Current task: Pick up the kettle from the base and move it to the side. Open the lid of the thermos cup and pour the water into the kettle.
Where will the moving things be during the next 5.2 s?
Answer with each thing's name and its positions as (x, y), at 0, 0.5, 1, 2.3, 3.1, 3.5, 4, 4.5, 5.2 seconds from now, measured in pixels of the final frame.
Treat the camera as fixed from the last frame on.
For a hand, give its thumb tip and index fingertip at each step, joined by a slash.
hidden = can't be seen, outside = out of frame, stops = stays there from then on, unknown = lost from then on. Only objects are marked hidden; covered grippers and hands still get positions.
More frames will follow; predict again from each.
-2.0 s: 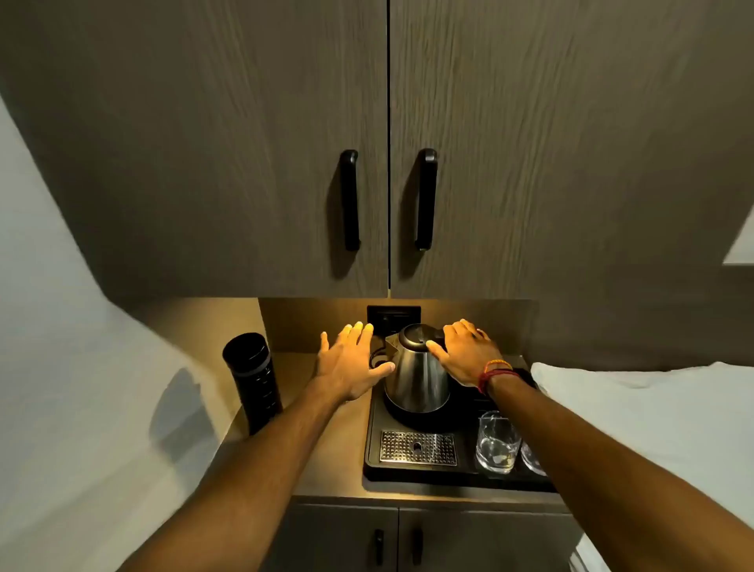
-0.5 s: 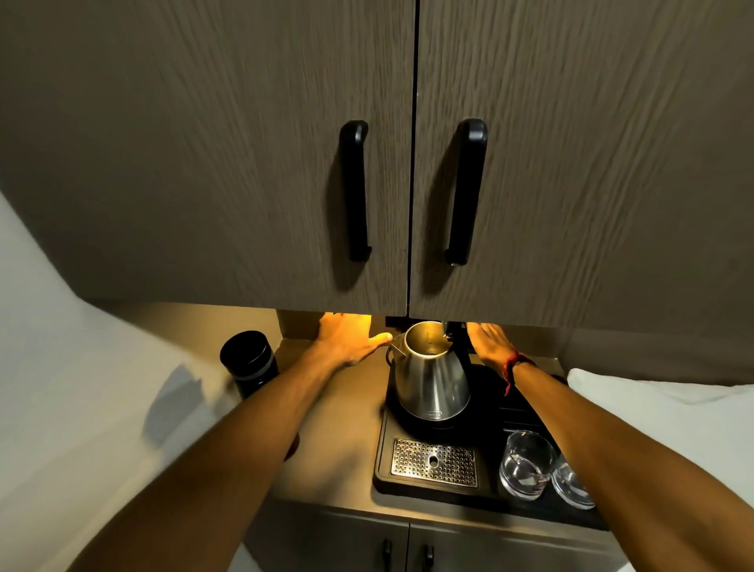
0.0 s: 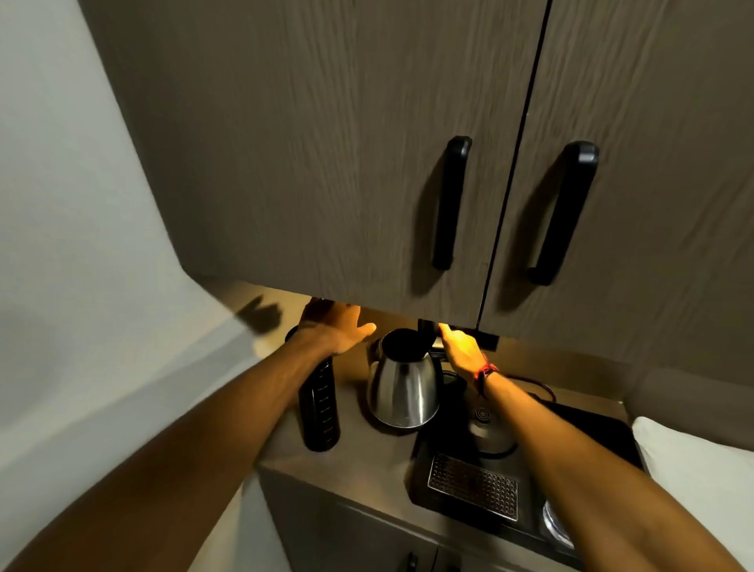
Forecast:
stainless steel electric kettle: (404, 382) (378, 398) stops
tall black thermos cup: (317, 399) (317, 399) (317, 399) (317, 399) (310, 383) (305, 376) (304, 376) (302, 377) (322, 375)
round black thermos lid: (297, 336) (317, 335) (316, 326) (354, 465) stops
left hand: (374, 325)/(353, 310) (334, 351)/(328, 312) (337, 335)/(319, 296) (334, 390)/(297, 362) (347, 388)/(321, 351) (342, 391)/(322, 352) (338, 390)/(323, 350) (335, 390)/(322, 350) (352, 380)/(329, 347)
right hand: (445, 358)/(459, 361) (411, 347)/(409, 356) (408, 344)/(421, 328) (412, 352)/(424, 329) (409, 347)/(428, 330) (408, 346)/(429, 331) (409, 345)/(429, 330) (409, 347)/(429, 332) (410, 350)/(422, 336)

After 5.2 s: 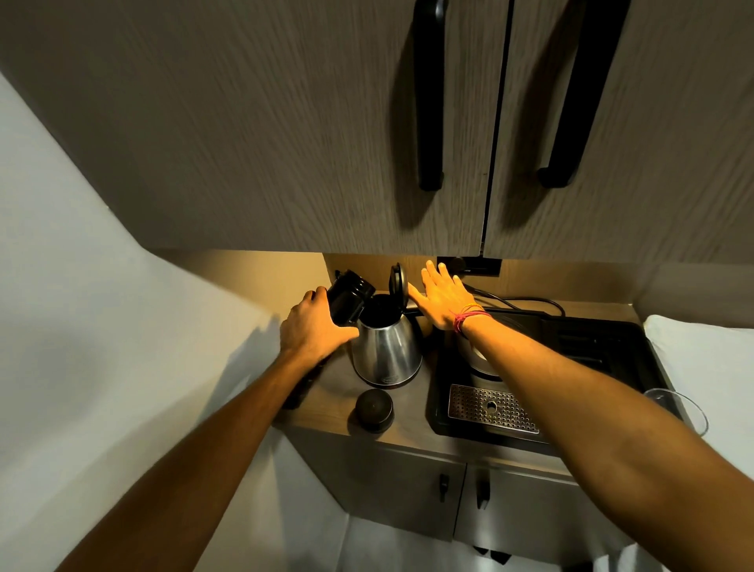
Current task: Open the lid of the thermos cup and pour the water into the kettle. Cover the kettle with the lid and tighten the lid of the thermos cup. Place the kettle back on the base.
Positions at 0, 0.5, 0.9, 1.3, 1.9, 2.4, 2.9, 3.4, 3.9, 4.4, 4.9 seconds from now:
stainless steel electric kettle: (385, 343) (385, 343) (380, 344) (389, 343) (382, 346) (382, 346) (382, 346) (382, 346) (388, 341) (397, 328) (487, 317)
tall black thermos cup: (324, 331) (313, 352) (310, 353) (310, 353) (310, 353) (310, 353) (308, 353) (310, 351) (308, 345) stops
round black thermos lid: (373, 408) (373, 408) (373, 408) (373, 408) (373, 408) (361, 407) (295, 301) stops
left hand: (356, 331)/(326, 302) (334, 348)/(301, 326) (319, 322)/(263, 297) (375, 336)/(357, 288) (361, 364)/(354, 321) (320, 430)/(315, 398) (315, 368)/(272, 341) (315, 364)/(287, 353) (402, 341)/(368, 291) (420, 322)/(382, 278) (518, 312)/(474, 273)
right hand: (411, 291)/(421, 274) (406, 311)/(395, 281) (369, 301)/(375, 276) (383, 310)/(384, 287) (379, 365)/(379, 343) (358, 424)/(344, 382) (286, 329)/(278, 283) (282, 327)/(276, 277) (411, 322)/(410, 296) (432, 303)/(429, 288) (536, 296)/(527, 286)

